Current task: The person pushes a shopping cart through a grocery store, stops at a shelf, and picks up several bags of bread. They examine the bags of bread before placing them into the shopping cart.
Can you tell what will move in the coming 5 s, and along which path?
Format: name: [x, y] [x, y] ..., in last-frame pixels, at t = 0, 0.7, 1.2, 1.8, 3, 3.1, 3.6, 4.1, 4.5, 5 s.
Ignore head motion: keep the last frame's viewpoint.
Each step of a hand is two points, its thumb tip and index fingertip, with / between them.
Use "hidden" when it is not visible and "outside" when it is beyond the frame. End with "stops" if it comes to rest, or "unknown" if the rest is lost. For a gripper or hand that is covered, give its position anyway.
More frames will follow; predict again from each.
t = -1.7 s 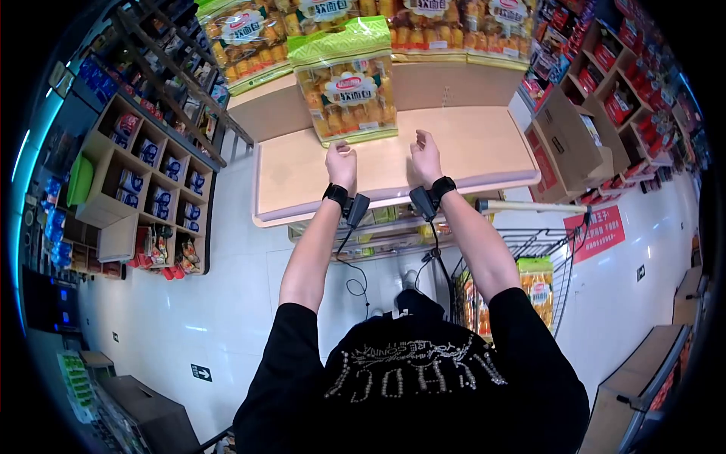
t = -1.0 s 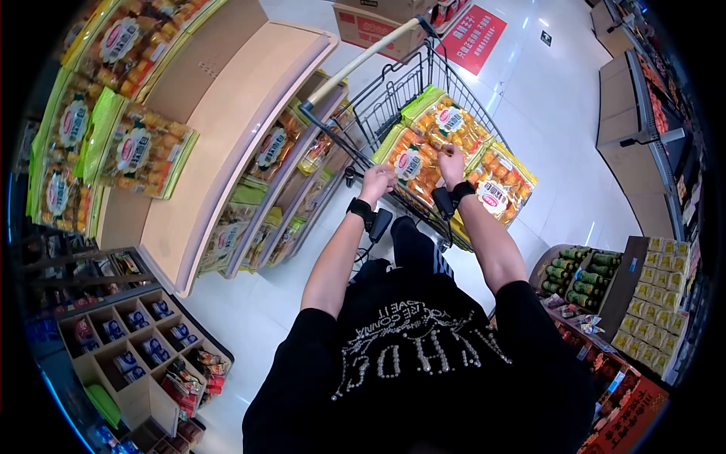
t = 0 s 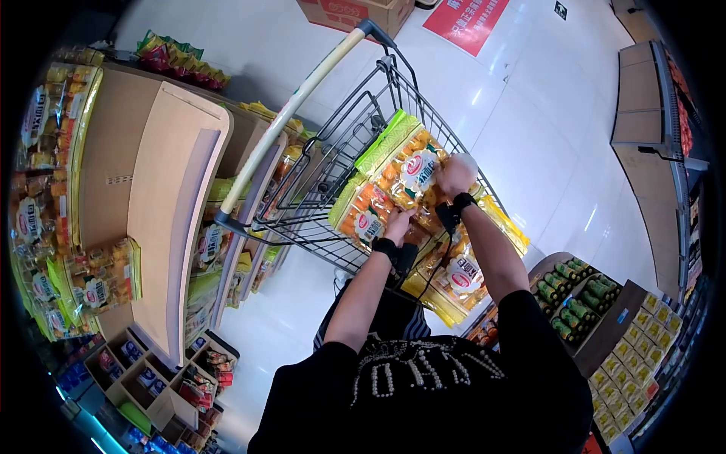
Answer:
green-topped bread bag: [411, 168] [405, 188] [286, 285] [242, 323] [236, 320] [235, 322] [186, 355] [122, 368] [106, 337] [106, 327]
left hand: [413, 206]/[410, 204] [397, 221]/[382, 206] [263, 322]/[259, 298] [217, 346]/[222, 331] [206, 339]/[213, 325] [206, 339]/[213, 325] [177, 367]/[174, 352] [128, 374]/[122, 366] [117, 340]/[112, 345] [123, 329]/[120, 337]
right hand: [437, 165]/[452, 156] [440, 189]/[458, 190] [316, 287]/[309, 276] [253, 334]/[255, 314] [254, 321]/[252, 305] [253, 324]/[251, 309] [196, 371]/[192, 347] [125, 362]/[110, 349] [117, 320]/[114, 308] [131, 314]/[125, 306]

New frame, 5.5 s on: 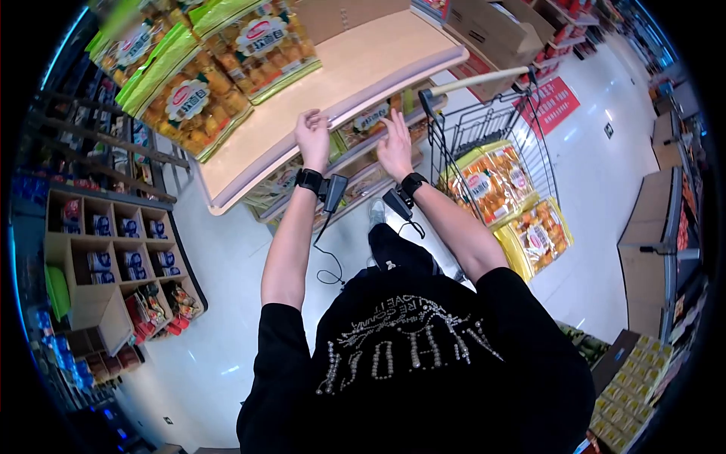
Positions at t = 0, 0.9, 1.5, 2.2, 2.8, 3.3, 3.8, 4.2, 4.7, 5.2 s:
green-topped bread bag: [476, 187] [476, 187] [497, 166] [543, 123] [469, 105] [427, 93] [399, 91] [286, 25] [262, 50] [266, 54]
left hand: [324, 117]/[319, 108] [477, 164]/[475, 162] [490, 148]/[484, 148] [484, 127]/[478, 124] [423, 91]/[437, 98] [375, 91]/[390, 91] [352, 91]/[365, 92] [250, 43]/[238, 44] [247, 92]/[238, 101] [385, 48]/[387, 49]
right hand: [385, 136]/[384, 117] [506, 183]/[508, 179] [513, 173]/[517, 166] [557, 143]/[563, 139] [494, 124]/[494, 113] [473, 92]/[459, 87] [443, 85]/[430, 81] [319, 35]/[324, 7] [297, 58]/[305, 39] [439, 76]/[433, 73]

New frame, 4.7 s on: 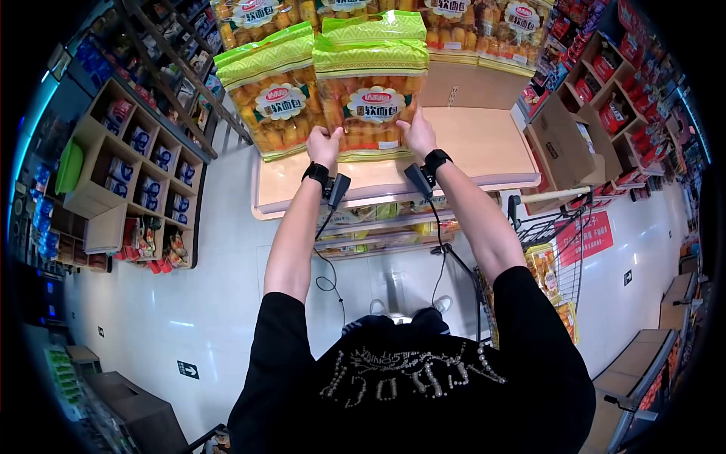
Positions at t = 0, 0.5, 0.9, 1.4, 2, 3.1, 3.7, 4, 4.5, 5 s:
yellow-topped bread bag: [565, 323] [565, 323] [565, 323] [556, 333] [570, 311] [560, 281] [493, 270] [494, 255] [493, 233] [497, 222]
left hand: [340, 126]/[326, 128] [478, 158]/[479, 159] [530, 267]/[530, 269] [535, 303]/[535, 301] [535, 297]/[532, 298] [545, 266]/[553, 244] [483, 226]/[476, 200] [463, 243]/[461, 229] [455, 212]/[463, 209] [455, 200]/[465, 196]
right hand: [398, 121]/[414, 105] [507, 200]/[504, 195] [544, 308]/[550, 304] [549, 349]/[546, 360] [561, 322]/[556, 320] [562, 299]/[565, 294] [523, 252]/[522, 242] [534, 237]/[529, 228] [524, 241]/[517, 229] [533, 230]/[521, 217]

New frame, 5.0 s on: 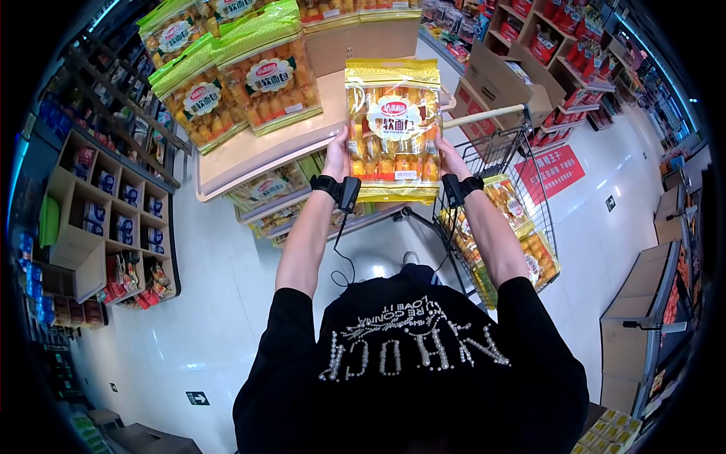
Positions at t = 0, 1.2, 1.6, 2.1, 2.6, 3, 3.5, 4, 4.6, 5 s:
yellow-topped bread bag: [392, 129] [357, 42] [342, 37] stops
yellow-topped bread bag: [510, 204] [510, 204] [510, 204] [510, 204] [510, 204] [510, 204] [510, 204] [512, 171] [502, 101] [495, 60]
wire shopping cart: [497, 204] [497, 204] [497, 204] [497, 204] [497, 204] [497, 204] [497, 204] [499, 170] [476, 136] [476, 136]
left hand: [346, 123]/[358, 120] [331, 57]/[318, 52] [336, 80]/[315, 66] [378, 94]/[379, 89] [449, 144]/[449, 141] [485, 146]/[486, 145] [496, 135]/[495, 133] [479, 125]/[474, 121] [499, 101]/[496, 107] [491, 53]/[484, 53]
right hand: [438, 130]/[426, 126] [385, 49]/[389, 39] [367, 43]/[375, 40] [417, 80]/[416, 74] [476, 168]/[476, 169] [495, 189]/[492, 194] [513, 190]/[502, 189] [508, 170]/[500, 169] [513, 115]/[512, 115] [501, 76]/[496, 74]

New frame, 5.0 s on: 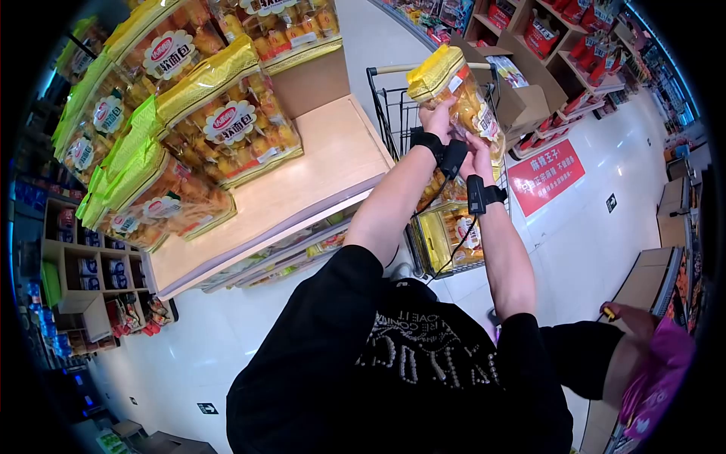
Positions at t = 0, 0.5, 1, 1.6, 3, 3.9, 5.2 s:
yellow-topped bread bag: [459, 108] [429, 83] [399, 103] [369, 212] [378, 249] [344, 59] [336, 96]
left hand: [453, 95]/[445, 91] [412, 86]/[413, 79] [362, 160]/[366, 149] [310, 227]/[323, 223] [320, 248]/[340, 233] [288, 82]/[286, 81] [441, 212]/[439, 208]
right hand: [468, 130]/[462, 125] [459, 114]/[435, 120] [436, 108]/[423, 104] [415, 187]/[411, 172] [429, 234]/[418, 218] [374, 88]/[383, 55] [469, 237]/[473, 237]

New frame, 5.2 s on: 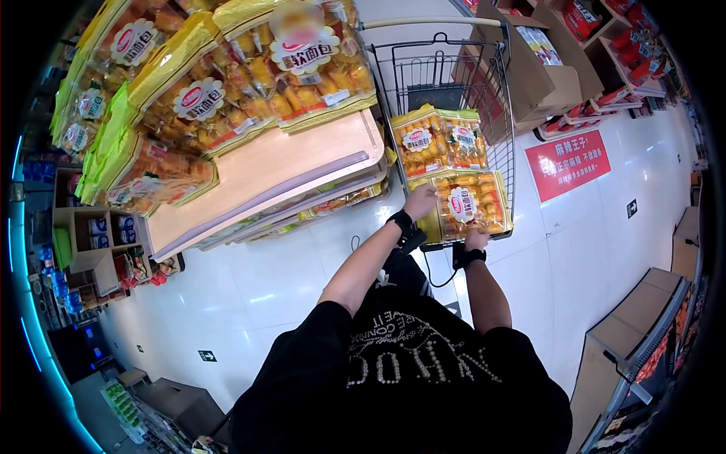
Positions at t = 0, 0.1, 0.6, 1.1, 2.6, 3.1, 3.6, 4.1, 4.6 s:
yellow-topped bread bag: [462, 204] [462, 204] [459, 207] [459, 206] [427, 261] [440, 246] [430, 248] [413, 256] [392, 221]
left hand: [436, 195]/[435, 190] [430, 207]/[428, 203] [438, 231]/[426, 222] [445, 218]/[439, 215] [389, 263]/[389, 234] [400, 274]/[403, 265] [381, 278]/[387, 271] [364, 289]/[372, 284] [354, 270]/[352, 252]
right hand: [469, 223]/[475, 223] [479, 227]/[491, 230] [497, 213]/[509, 218] [499, 221]/[503, 228] [459, 284]/[458, 266] [474, 269]/[470, 252] [478, 270]/[464, 257] [459, 273]/[447, 260] [439, 237]/[429, 226]

